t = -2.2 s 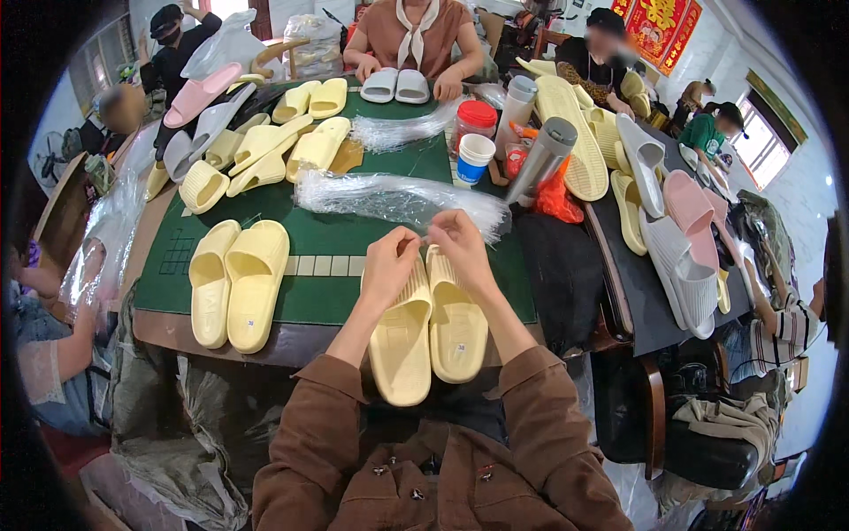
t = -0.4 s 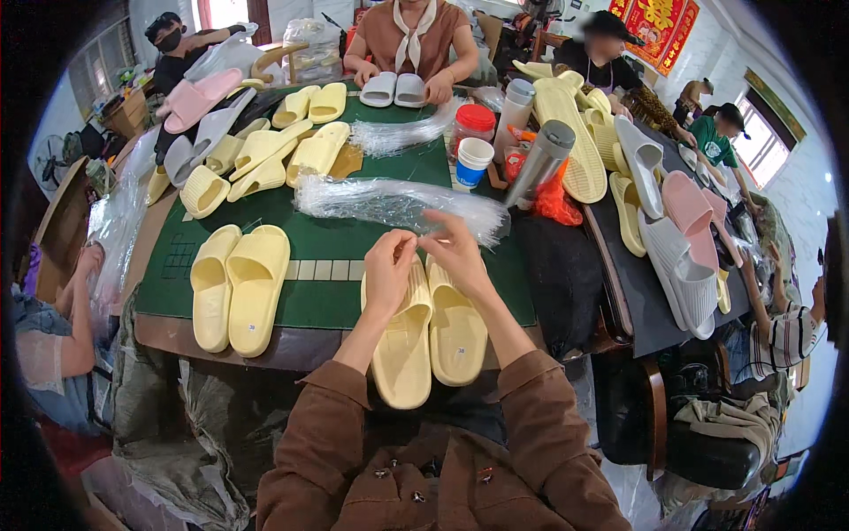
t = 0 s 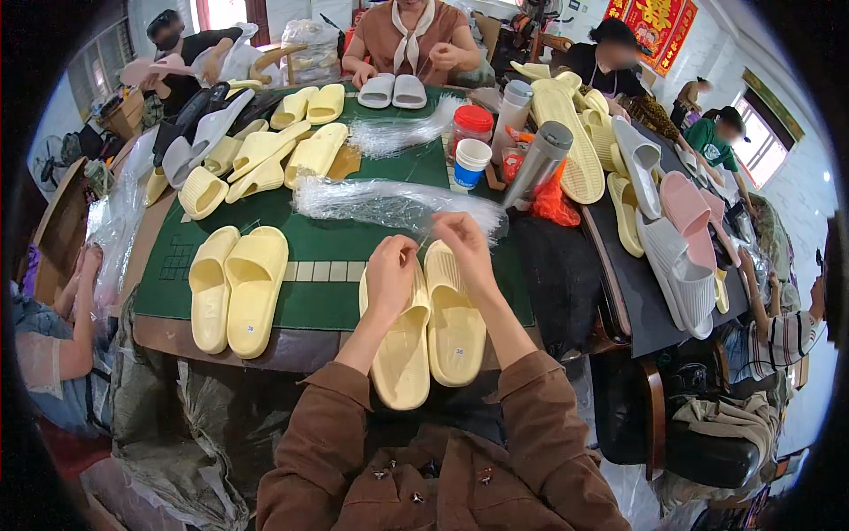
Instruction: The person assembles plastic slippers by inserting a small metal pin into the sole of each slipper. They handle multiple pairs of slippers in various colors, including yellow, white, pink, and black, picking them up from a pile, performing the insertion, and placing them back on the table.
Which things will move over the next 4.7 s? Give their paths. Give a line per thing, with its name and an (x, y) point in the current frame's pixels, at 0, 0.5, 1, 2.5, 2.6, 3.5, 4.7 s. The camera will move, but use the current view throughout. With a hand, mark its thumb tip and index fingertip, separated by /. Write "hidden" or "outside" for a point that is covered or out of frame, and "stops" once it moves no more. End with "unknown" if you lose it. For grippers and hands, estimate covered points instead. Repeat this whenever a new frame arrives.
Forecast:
yellow slipper: (399, 342) (400, 339) (400, 338) (235, 299) (227, 297) (206, 300) (206, 300)
yellow slipper: (454, 319) (454, 319) (454, 319) (294, 287) (284, 286) (252, 281) (252, 281)
light gray slipper: (662, 252) (662, 252) (662, 252) (435, 298) (426, 297) (396, 279) (397, 333)
light gray slipper: (692, 292) (692, 292) (693, 293) (506, 338) (497, 334) (482, 330) (455, 312)
left hand: (412, 250)/(413, 245) (407, 251)/(409, 247) (407, 253)/(408, 251) (271, 310)/(270, 285) (263, 308)/(262, 283) (416, 287)/(395, 247) (374, 313)/(397, 275)
right hand: (440, 227)/(440, 223) (556, 229)/(549, 230) (689, 286)/(700, 281) (509, 356)/(526, 344) (499, 352)/(516, 341) (453, 357)/(466, 352) (490, 319)/(474, 311)

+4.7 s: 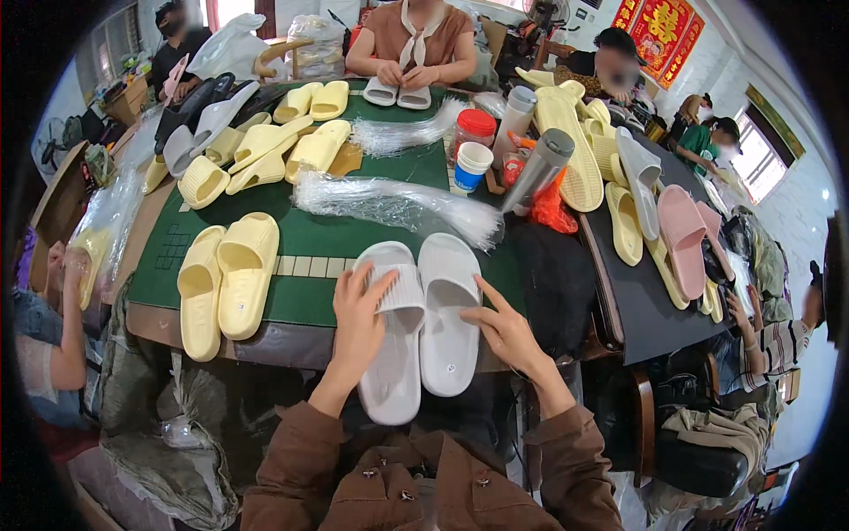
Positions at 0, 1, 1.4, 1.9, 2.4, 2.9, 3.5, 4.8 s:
thin clear plastic tie: hidden hidden (482, 372) (542, 368) (435, 408) hidden hidden (410, 252)
left hand: (368, 312)/(393, 274) (414, 337)/(423, 289) (474, 386)/(487, 367) (369, 361)/(375, 348) (395, 366)/(405, 350) (430, 350)/(401, 294) (436, 330)/(407, 298) (433, 322)/(406, 301)
right hand: (483, 321)/(467, 313) (507, 340)/(499, 319) (498, 366)/(486, 350) (578, 324)/(571, 318) (468, 341)/(463, 331) (428, 300)/(432, 299) (430, 302)/(426, 302) (414, 231)/(412, 227)

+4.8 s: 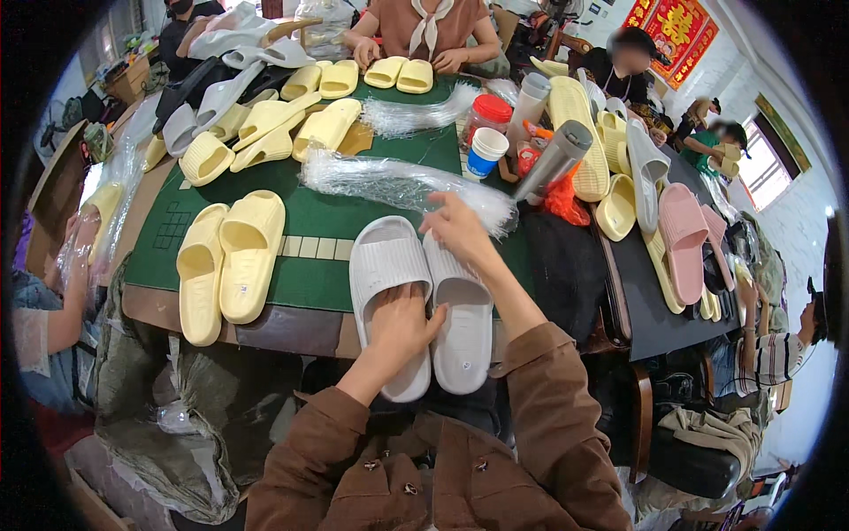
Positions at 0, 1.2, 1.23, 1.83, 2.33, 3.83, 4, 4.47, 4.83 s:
thin clear plastic tie: (422, 236) (424, 216) (426, 216) (423, 219) (426, 219) stops
left hand: (442, 309)/(416, 286) (417, 225)/(419, 223) (418, 224)/(420, 223) (418, 220)/(418, 225) (420, 223)/(419, 226) (418, 225)/(419, 225) (417, 226)/(419, 226) (420, 227)/(420, 226) (410, 219)/(413, 200)
right hand: (427, 215)/(425, 211) (431, 213)/(426, 216) (431, 211)/(427, 215) (437, 214)/(430, 210) (432, 219)/(428, 212) (432, 219)/(432, 220) (429, 221)/(431, 223) (425, 219)/(430, 222) (459, 211)/(457, 203)

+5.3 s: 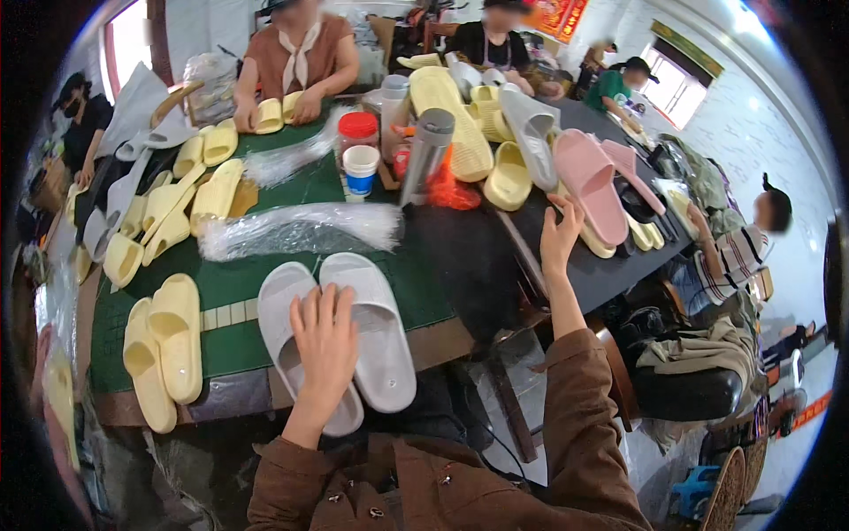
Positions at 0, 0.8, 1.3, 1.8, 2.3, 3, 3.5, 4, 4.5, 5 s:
light gray slipper: (299, 345) (207, 341) (165, 355) (167, 356) (166, 364) stops
light gray slipper: (373, 329) (266, 342) (211, 347) (217, 345) (210, 350) stops
pink slipper: (590, 186) (602, 188) (562, 179) (313, 319) (312, 353) (287, 341) (290, 344) stops
pink slipper: (629, 173) (638, 173) (516, 91) (376, 300) (344, 296) (344, 334) (352, 335) stops
thin clear plastic tie: hidden hidden hidden hidden hidden hidden hidden hidden (403, 246) (419, 255)
left hand: (346, 323)/(344, 292) (225, 335)/(230, 301) (176, 341)/(174, 308) (181, 339)/(178, 304) (298, 357)/(285, 321) (280, 329)/(273, 298) (323, 315)/(298, 278) (334, 323)/(322, 289) (334, 270)/(319, 253) (318, 246)/(306, 226)
right hand: (550, 207)/(554, 196) (621, 202)/(626, 200) (590, 191)/(580, 186) (352, 319)/(348, 301) (354, 313)/(351, 304) (327, 340)/(324, 323) (377, 288)/(370, 285) (392, 251)/(399, 244) (413, 250)/(416, 248) (460, 264)/(462, 266)

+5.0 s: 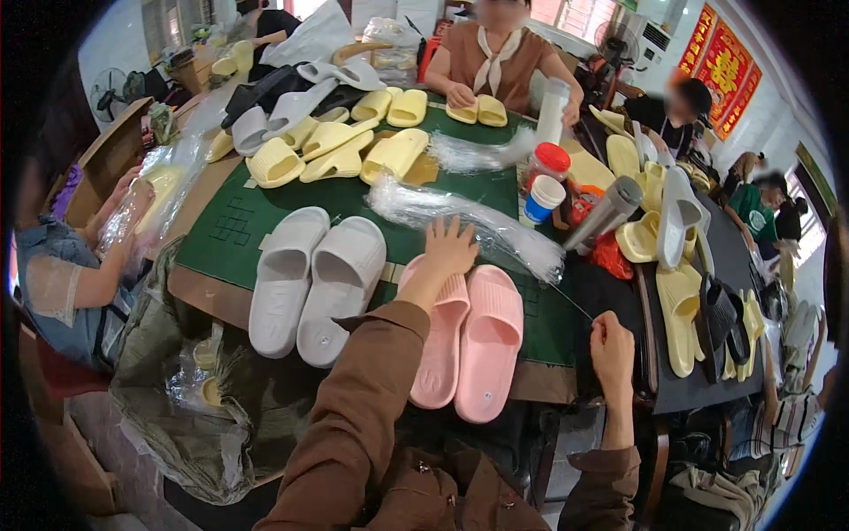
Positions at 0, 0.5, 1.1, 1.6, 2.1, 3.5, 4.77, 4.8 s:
light gray slipper: (285, 280) (285, 280) (285, 280) (285, 280) (285, 280) (208, 255) (228, 252) (228, 252)
light gray slipper: (341, 289) (341, 289) (341, 289) (341, 289) (341, 289) (254, 244) (247, 248) (247, 248)
thin clear plastic tie: (570, 300) (601, 305) (675, 346) (606, 342) (586, 373) (538, 311) (556, 313) (556, 314)
left hand: (478, 247)/(471, 224) (472, 245)/(466, 221) (468, 247)/(463, 222) (508, 273)/(530, 251) (526, 360)/(541, 348) (264, 278)/(255, 252) (488, 386)/(512, 360) (486, 381)/(510, 354)
right hand: (599, 324)/(600, 327) (639, 327)/(639, 327) (722, 365)/(715, 365) (630, 372)/(631, 371) (622, 388)/(627, 384) (536, 321)/(530, 314) (549, 327)/(545, 318) (549, 328)/(544, 319)

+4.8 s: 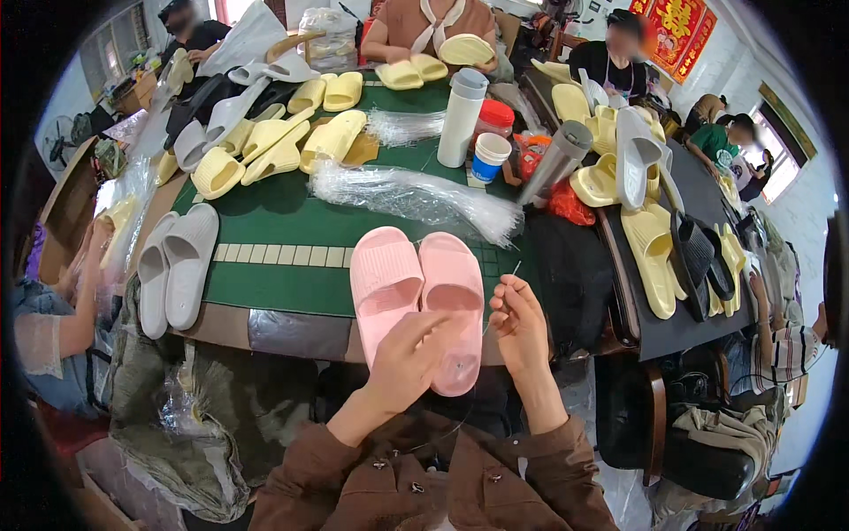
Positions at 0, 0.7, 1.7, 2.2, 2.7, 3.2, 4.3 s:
thin clear plastic tie: (515, 271) (517, 271) (436, 323) (421, 408) hidden hidden (418, 228)
left hand: (450, 352)/(467, 321) (405, 311)/(414, 289) (439, 355)/(434, 330) (392, 341)/(407, 333) (423, 330)/(397, 286) (441, 328)/(413, 272) (434, 296)/(415, 285)
right hand: (510, 287)/(504, 278) (511, 279)/(507, 275) (445, 320)/(439, 315) (453, 325)/(441, 313) (443, 319)/(445, 298) (430, 294)/(431, 294) (441, 234)/(438, 227)

